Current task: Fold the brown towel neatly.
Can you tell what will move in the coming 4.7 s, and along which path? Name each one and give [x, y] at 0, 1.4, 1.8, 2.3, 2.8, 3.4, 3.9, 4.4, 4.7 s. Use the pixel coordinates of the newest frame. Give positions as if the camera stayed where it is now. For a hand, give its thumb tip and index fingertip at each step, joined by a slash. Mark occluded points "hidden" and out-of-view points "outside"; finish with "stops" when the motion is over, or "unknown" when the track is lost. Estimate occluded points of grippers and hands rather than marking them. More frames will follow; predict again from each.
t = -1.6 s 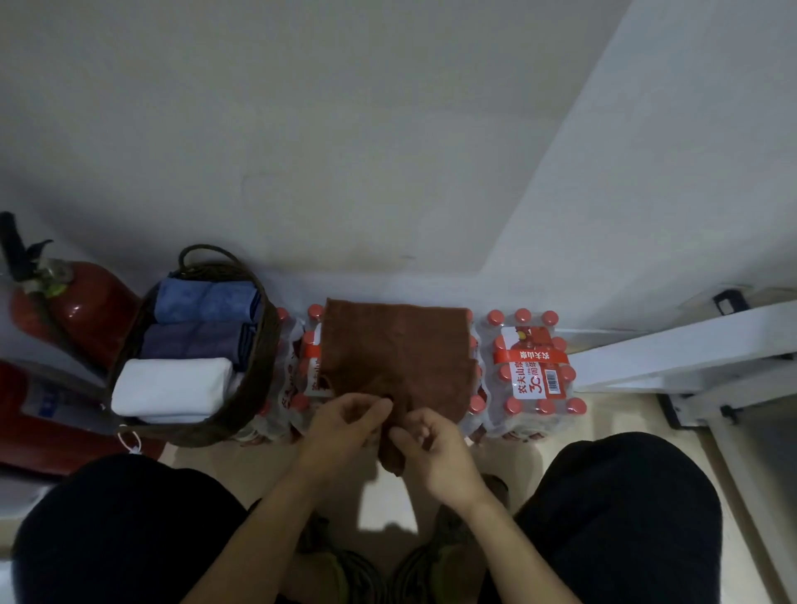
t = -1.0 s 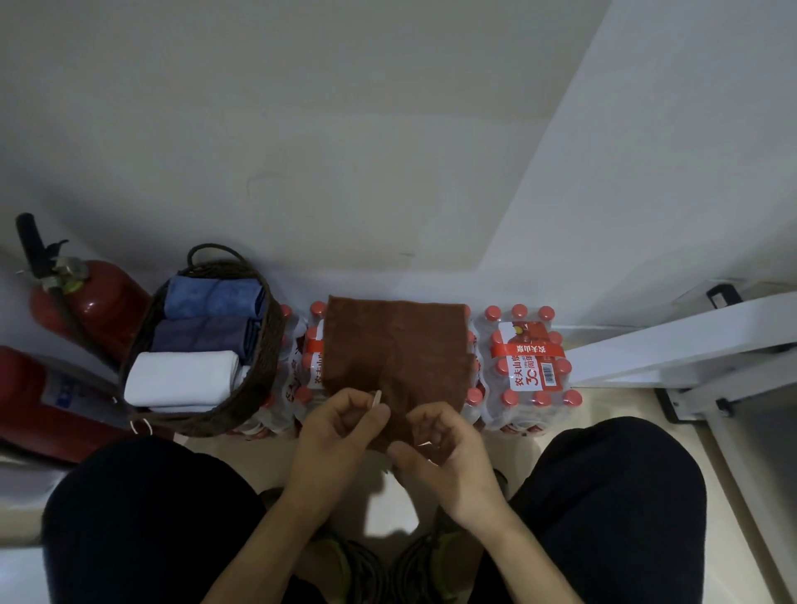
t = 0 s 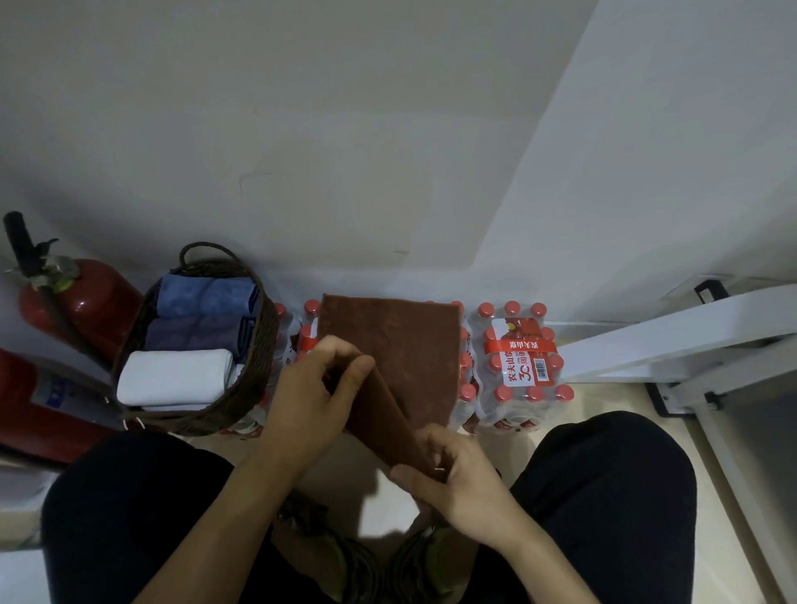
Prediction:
brown towel: [396, 371] [389, 354] [390, 358] [390, 356] [392, 352] [392, 350] [395, 347] [396, 351] [381, 357]
left hand: [366, 361]/[364, 367] [319, 299]/[318, 300] [323, 298]/[321, 297] [329, 286]/[324, 290] [328, 284]/[324, 292] [374, 276]/[365, 282] [378, 321]/[368, 323] [343, 393]/[336, 414] [333, 412]/[332, 435]
right hand: [391, 468]/[400, 461] [454, 304]/[455, 307] [453, 306]/[458, 316] [447, 309]/[466, 309] [455, 302]/[457, 305] [379, 276]/[377, 274] [384, 262]/[385, 269] [389, 269]/[376, 266] [357, 280]/[345, 281]

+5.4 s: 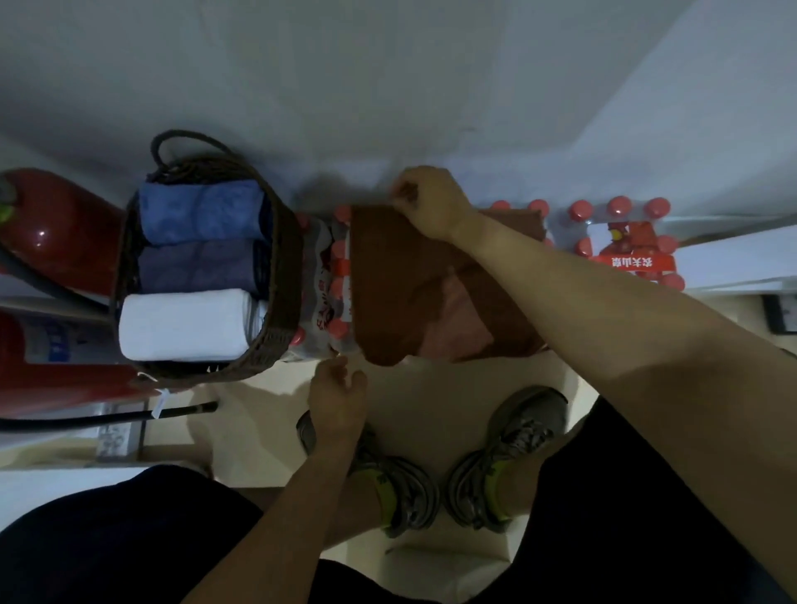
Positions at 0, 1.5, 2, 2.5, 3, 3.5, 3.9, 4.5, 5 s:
brown towel: [438, 286] [466, 284] [467, 292] [469, 295] [456, 282] [456, 295] [450, 303] [441, 328] [458, 311]
left hand: [359, 372]/[348, 360] [530, 188]/[527, 190] [517, 182]/[517, 185] [521, 189]/[520, 191] [425, 267]/[409, 236] [363, 295]/[344, 283] [379, 357]/[364, 355] [358, 379]/[348, 370] [343, 308]/[351, 302]
right hand: [399, 203]/[398, 195] [521, 273]/[530, 260] [530, 346]/[543, 349] [546, 345]/[551, 352] [545, 343]/[546, 356] [545, 356]/[549, 368] [526, 378]/[526, 379] [536, 388]/[538, 393] [577, 335]/[575, 325]

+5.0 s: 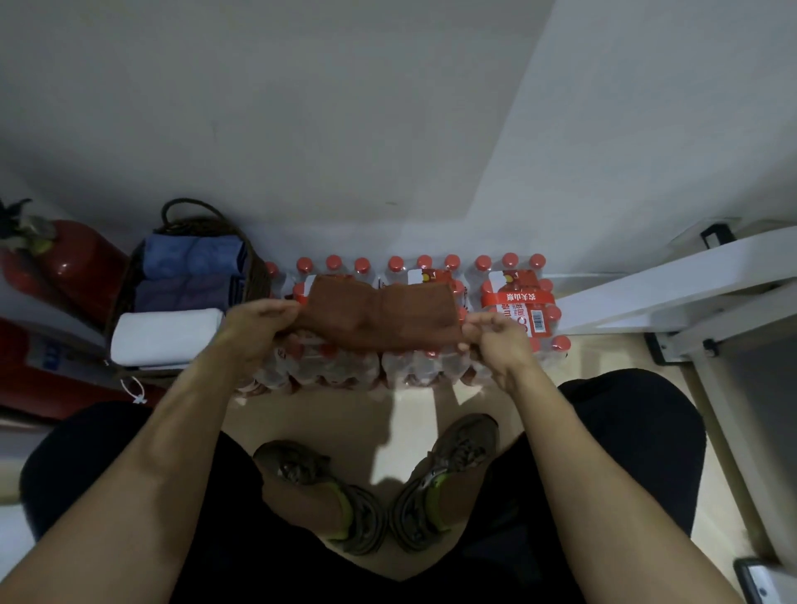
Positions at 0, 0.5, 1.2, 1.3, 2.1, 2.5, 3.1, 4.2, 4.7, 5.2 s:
brown towel: [380, 315] [381, 251] [383, 343] [384, 336] [381, 325] [382, 326] [379, 331] [378, 296] [378, 300] [388, 307]
left hand: [295, 313]/[301, 309] [269, 258]/[276, 234] [305, 374]/[308, 364] [304, 380]/[310, 355] [312, 304]/[313, 304] [329, 314]/[333, 304] [310, 304]/[310, 300] [348, 237]/[346, 242] [318, 260]/[300, 283] [325, 292]/[313, 300]
right hand: [467, 332]/[464, 324] [495, 245]/[495, 227] [469, 382]/[461, 360] [471, 383]/[461, 357] [449, 298]/[453, 307] [444, 301]/[446, 304] [442, 298]/[450, 303] [391, 301]/[406, 306] [454, 290]/[444, 293] [448, 282]/[456, 293]

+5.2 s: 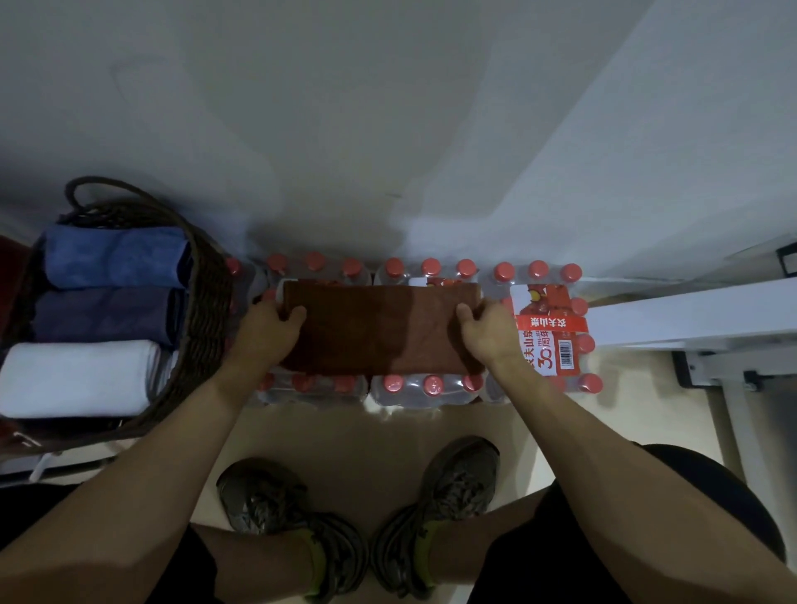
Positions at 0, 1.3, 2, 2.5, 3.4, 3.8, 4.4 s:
brown towel: [382, 329] [412, 321] [372, 310] [368, 326] [449, 336] [439, 371] [425, 373]
left hand: [302, 308]/[287, 314] [343, 335]/[335, 292] [322, 321]/[322, 318] [346, 339]/[326, 313] [435, 396]/[442, 376] [414, 385]/[418, 386] [404, 363]/[387, 346]
right hand: [461, 301]/[469, 313] [492, 281]/[505, 290] [337, 322]/[337, 302] [385, 335]/[396, 330] [479, 406]/[467, 363] [470, 405]/[463, 388] [456, 359]/[467, 371]

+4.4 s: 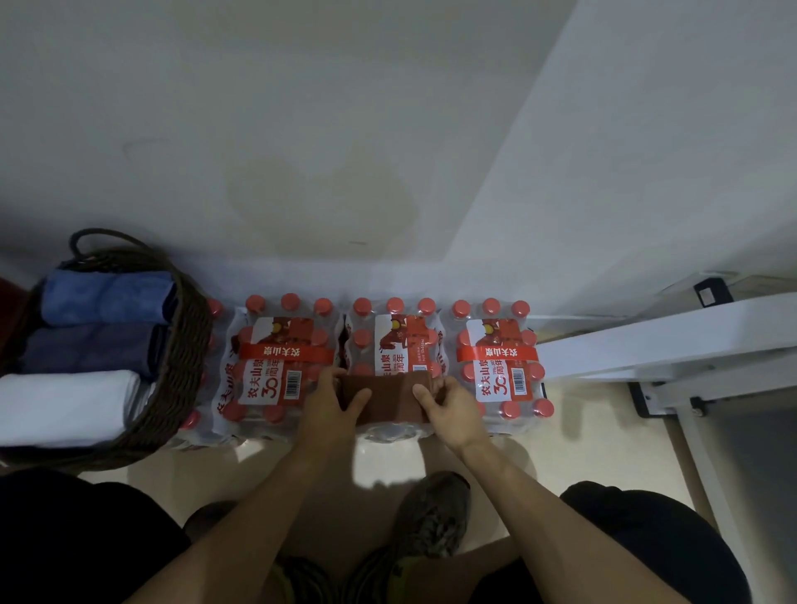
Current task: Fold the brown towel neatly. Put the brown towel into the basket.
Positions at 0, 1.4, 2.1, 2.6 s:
brown towel: [387, 399] [194, 329] [79, 270] [85, 277]
left hand: [367, 389]/[352, 373] [157, 300]/[167, 273] [50, 278]/[25, 248] [54, 285]/[37, 260]
right hand: [415, 384]/[427, 396] [213, 328]/[223, 326] [108, 265]/[114, 235] [128, 301]/[128, 263]

